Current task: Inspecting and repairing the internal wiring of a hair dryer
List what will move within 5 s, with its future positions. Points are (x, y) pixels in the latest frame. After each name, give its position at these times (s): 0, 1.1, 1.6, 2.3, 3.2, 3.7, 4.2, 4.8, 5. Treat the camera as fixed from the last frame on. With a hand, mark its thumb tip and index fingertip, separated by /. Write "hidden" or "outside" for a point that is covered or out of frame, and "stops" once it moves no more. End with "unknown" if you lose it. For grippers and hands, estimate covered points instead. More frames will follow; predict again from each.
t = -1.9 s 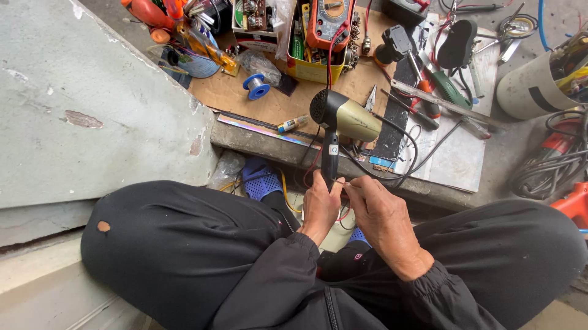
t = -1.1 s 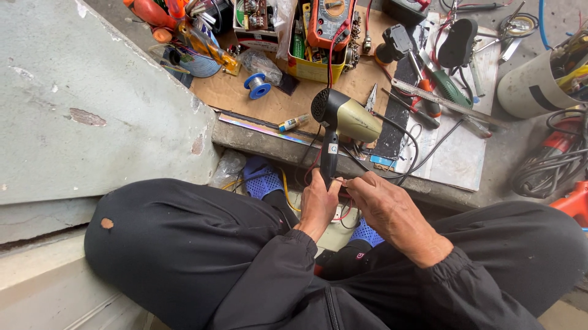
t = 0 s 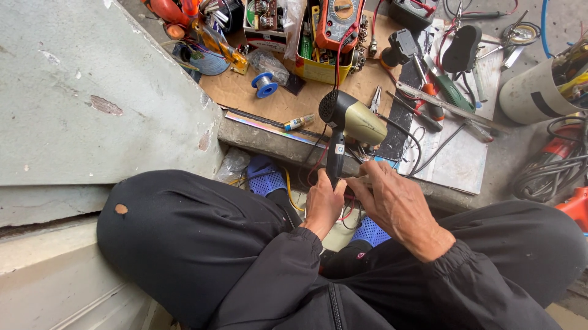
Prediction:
small clear-handled screwdriver: (359, 180) (356, 177) (354, 175) (365, 161) (358, 166) stops
left hand: (344, 183)/(332, 178) (347, 182)/(333, 178) (347, 181)/(332, 178) (349, 177)/(334, 177) (355, 168)/(340, 171) (350, 173)/(338, 171) stops
right hand: (356, 180)/(362, 174) (362, 180)/(359, 172) (354, 179)/(354, 168) (364, 169)/(372, 169) (355, 153)/(350, 144) (360, 171)/(347, 145) (351, 162)/(353, 148) (363, 170)/(349, 146) (361, 161)/(356, 152)

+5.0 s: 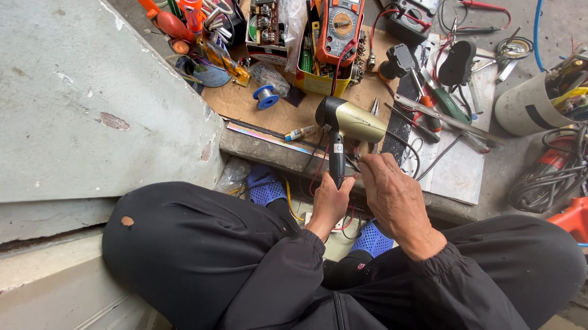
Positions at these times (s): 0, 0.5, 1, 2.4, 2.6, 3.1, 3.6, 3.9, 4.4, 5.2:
small clear-handled screwdriver: (361, 173) (368, 176) (369, 176) (420, 156) (428, 154) (439, 157) (445, 158) (440, 159) (437, 160) (434, 162)
left hand: (353, 180)/(340, 180) (354, 179)/(340, 179) (353, 179)/(339, 180) (376, 124)/(378, 118) (400, 115)/(405, 112) (427, 119)/(428, 117) (400, 116)/(405, 123) (391, 117)/(395, 125) (388, 119)/(393, 129) (381, 121)/(387, 130)
right hand: (364, 170)/(359, 161) (369, 180)/(363, 170) (368, 178)/(364, 168) (444, 171)/(439, 163) (452, 170)/(445, 163) (460, 173)/(452, 167) (459, 176)/(453, 168) (456, 178)/(451, 170) (455, 179)/(448, 169) (452, 179)/(445, 171)

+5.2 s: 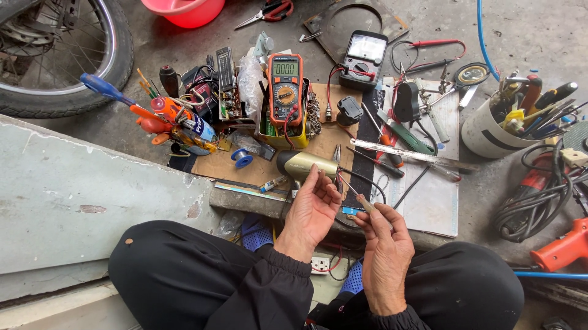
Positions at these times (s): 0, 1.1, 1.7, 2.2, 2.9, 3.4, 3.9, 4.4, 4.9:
gold and black hair dryer: (304, 165) (304, 165) (304, 165) (304, 165) (312, 171) (301, 171) (289, 185) (298, 184) (300, 183)
small clear-handled screwdriver: (362, 199) (366, 195) (379, 194) (381, 194) (322, 212) (304, 214) (284, 212) (289, 218) (286, 218)
left hand: (312, 168)/(321, 174) (318, 163)/(325, 171) (341, 132)/(334, 139) (323, 153)/(322, 147) (309, 215)/(296, 203) (300, 204)/(302, 202) (296, 221)/(295, 220) (305, 215)/(303, 216) (305, 211)/(298, 207)
right hand: (377, 215)/(377, 205) (382, 210)/(381, 202) (393, 210)/(392, 203) (394, 209)/(392, 202) (326, 221)/(333, 212) (308, 224)/(313, 213) (292, 214)/(297, 203) (293, 214)/(294, 207) (291, 216)/(291, 210)

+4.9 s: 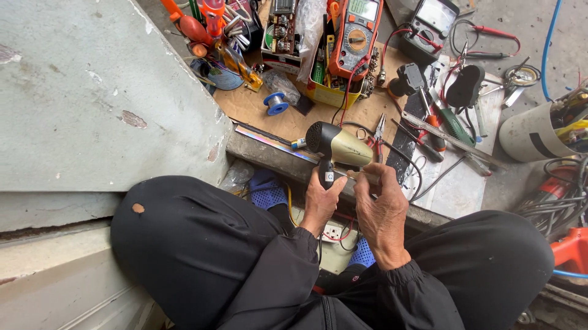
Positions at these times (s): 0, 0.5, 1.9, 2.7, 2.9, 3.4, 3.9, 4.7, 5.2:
gold and black hair dryer: (334, 148) (336, 149) (337, 150) (338, 150) (338, 150) (335, 148) (321, 162) (325, 165) (326, 165)
small clear-handled screwdriver: (356, 176) (358, 176) (360, 176) (358, 177) (358, 177) (359, 179) (350, 195) (351, 202) (347, 204)
left hand: (343, 177)/(332, 172) (347, 179)/(334, 174) (348, 181)/(335, 176) (344, 180)/(335, 176) (345, 179)/(335, 175) (341, 175)/(328, 169) (296, 166)/(326, 180) (302, 172)/(325, 186) (304, 170)/(328, 189)
right hand: (363, 175)/(367, 168) (361, 173)/(366, 167) (348, 173)/(361, 168) (348, 176)/(356, 174) (347, 176)/(355, 173) (349, 175)/(359, 175) (339, 194)/(348, 190) (345, 204)/(348, 198) (347, 211)/(346, 204)

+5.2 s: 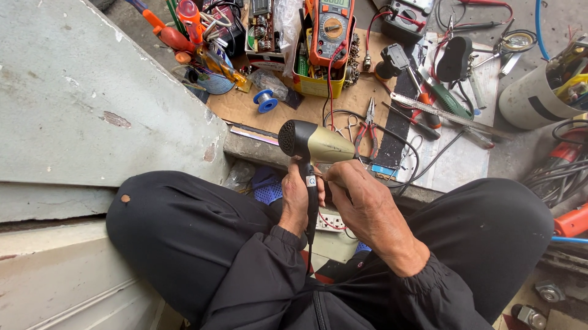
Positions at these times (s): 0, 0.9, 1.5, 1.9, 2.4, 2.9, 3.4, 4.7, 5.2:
small clear-handled screwdriver: (329, 179) (330, 179) (335, 179) (337, 178) (339, 174) (333, 175) (333, 175) (340, 171) (335, 174)
right hand: (330, 186)/(327, 179) (332, 186)/(334, 184) (336, 186)/(339, 180) (343, 188)/(344, 183) (344, 179)/(336, 170) (337, 184)/(331, 178) (333, 183)/(334, 176) (325, 170)/(328, 161) (324, 178)/(329, 164)

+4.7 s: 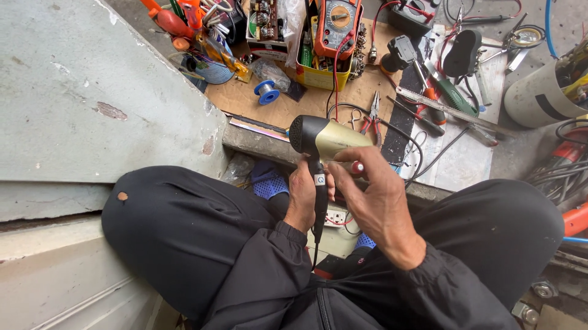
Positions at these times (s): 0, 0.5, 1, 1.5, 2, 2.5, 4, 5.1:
small clear-handled screwdriver: (347, 167) (342, 171) (342, 171) (340, 172) (342, 170) (339, 172) (341, 179) (337, 156)
left hand: (304, 149)/(330, 176) (305, 153)/(327, 170) (305, 154)/(325, 177) (304, 152)/(326, 176) (302, 154)/(323, 171) (298, 151)/(322, 170) (303, 148)/(327, 170) (311, 146)/(331, 158)
right hand: (332, 166)/(335, 156) (330, 174)/(336, 160) (329, 166)/(338, 164) (327, 173)/(330, 164) (332, 166)/(340, 163) (344, 173)/(342, 169) (341, 181)/(342, 175) (332, 160)/(333, 150)

